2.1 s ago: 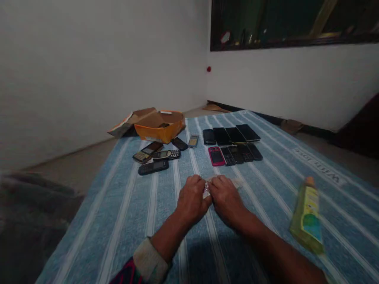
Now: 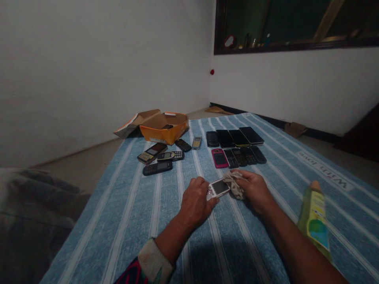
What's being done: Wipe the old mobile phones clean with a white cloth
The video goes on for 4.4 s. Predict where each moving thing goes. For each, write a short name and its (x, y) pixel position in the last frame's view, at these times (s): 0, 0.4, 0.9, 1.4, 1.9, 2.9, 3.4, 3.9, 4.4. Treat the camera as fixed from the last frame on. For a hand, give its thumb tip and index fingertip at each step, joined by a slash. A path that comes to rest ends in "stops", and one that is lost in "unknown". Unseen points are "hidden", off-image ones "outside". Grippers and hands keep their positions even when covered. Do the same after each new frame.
white cleaning cloth: (235, 187) (222, 188) (220, 187) (220, 186) (220, 186) (258, 194) (227, 191) (226, 186) (228, 194)
right hand: (231, 178)/(228, 172) (224, 187)/(218, 187) (223, 186)/(220, 189) (215, 188)/(213, 192) (220, 186)/(219, 188) (225, 189)/(227, 188) (231, 192)/(231, 195) (229, 186)/(228, 188) (232, 193)/(230, 197)

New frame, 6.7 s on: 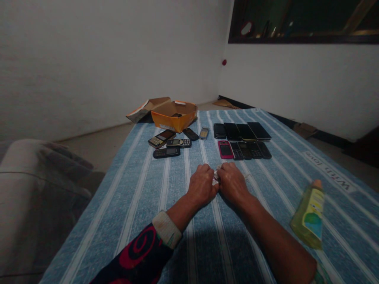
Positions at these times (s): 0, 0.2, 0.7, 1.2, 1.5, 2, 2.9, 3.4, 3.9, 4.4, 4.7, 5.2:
white cleaning cloth: (219, 172) (218, 172) (215, 175) (217, 174) (217, 175) (217, 172) (217, 174) (218, 177) (218, 184) (219, 178) (228, 172) (231, 168)
right hand: (220, 175)/(219, 178) (219, 176)/(217, 180) (220, 176)/(212, 170) (221, 176)/(217, 160) (221, 177)/(217, 164) (223, 173)/(218, 160) (220, 175)/(216, 168) (222, 178)/(218, 176) (224, 183)/(217, 177) (228, 184)/(220, 177) (232, 181)/(226, 178) (237, 170)/(228, 169)

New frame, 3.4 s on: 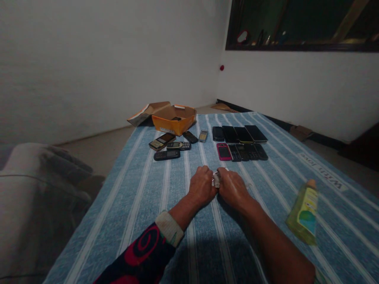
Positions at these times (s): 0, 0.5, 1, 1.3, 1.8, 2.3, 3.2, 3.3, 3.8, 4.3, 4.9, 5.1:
white cleaning cloth: (217, 178) (217, 184) (218, 179) (227, 173) (229, 169) (225, 173) (230, 170) (229, 170) (229, 169) (226, 170) (231, 174) (231, 177)
left hand: (212, 182)/(213, 182) (216, 184)/(214, 181) (221, 186)/(215, 182) stops
right hand: (220, 179)/(217, 177) (223, 184)/(216, 178) (226, 185)/(219, 178) (230, 182)/(225, 179) (235, 171)/(226, 170) (225, 185)/(220, 180) (230, 180)/(225, 174) (228, 180)/(223, 174) (229, 178)/(224, 170) (226, 178)/(222, 170) (231, 179)/(228, 177) (233, 183)/(230, 182)

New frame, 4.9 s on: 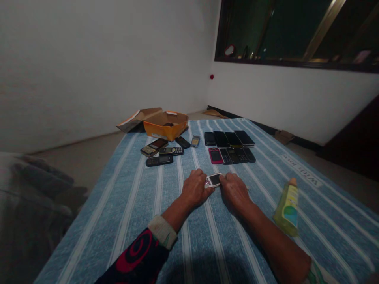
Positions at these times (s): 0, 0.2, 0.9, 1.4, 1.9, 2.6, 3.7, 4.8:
white cleaning cloth: (224, 177) (224, 180) (226, 181) (224, 181) (223, 182) (217, 184) (218, 183) (219, 179)
right hand: (223, 182)/(221, 181) (225, 186)/(223, 185) (230, 183)/(221, 181) (227, 182)/(219, 180) (227, 184)/(221, 180) (221, 189)/(215, 190) (222, 188)/(217, 189) (223, 180)/(221, 182)

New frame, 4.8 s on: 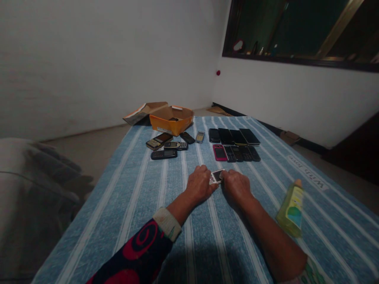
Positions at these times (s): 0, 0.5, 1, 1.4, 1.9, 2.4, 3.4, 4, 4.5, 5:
right hand: (226, 177)/(224, 178) (226, 181)/(225, 182) (227, 181)/(225, 183) (225, 181)/(224, 183) (223, 176)/(223, 176) (215, 178)/(215, 181) (227, 179)/(228, 181) (218, 180)/(216, 182) (220, 180)/(219, 183) (218, 178)/(217, 179)

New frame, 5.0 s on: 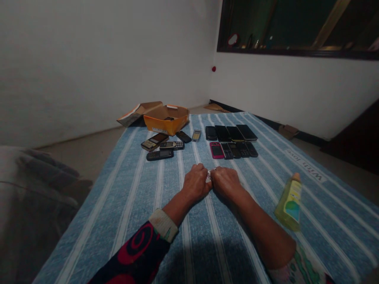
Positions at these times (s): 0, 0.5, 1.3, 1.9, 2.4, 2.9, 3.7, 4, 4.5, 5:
white cleaning cloth: hidden (220, 174) (233, 179) (245, 184) (219, 175) hidden hidden (239, 183) (244, 183) (214, 178)
right hand: (216, 176)/(214, 177) (222, 175)/(222, 178) (214, 176)/(213, 178) (217, 175)/(218, 175) (222, 177)/(222, 177) (216, 182)/(216, 185) unknown

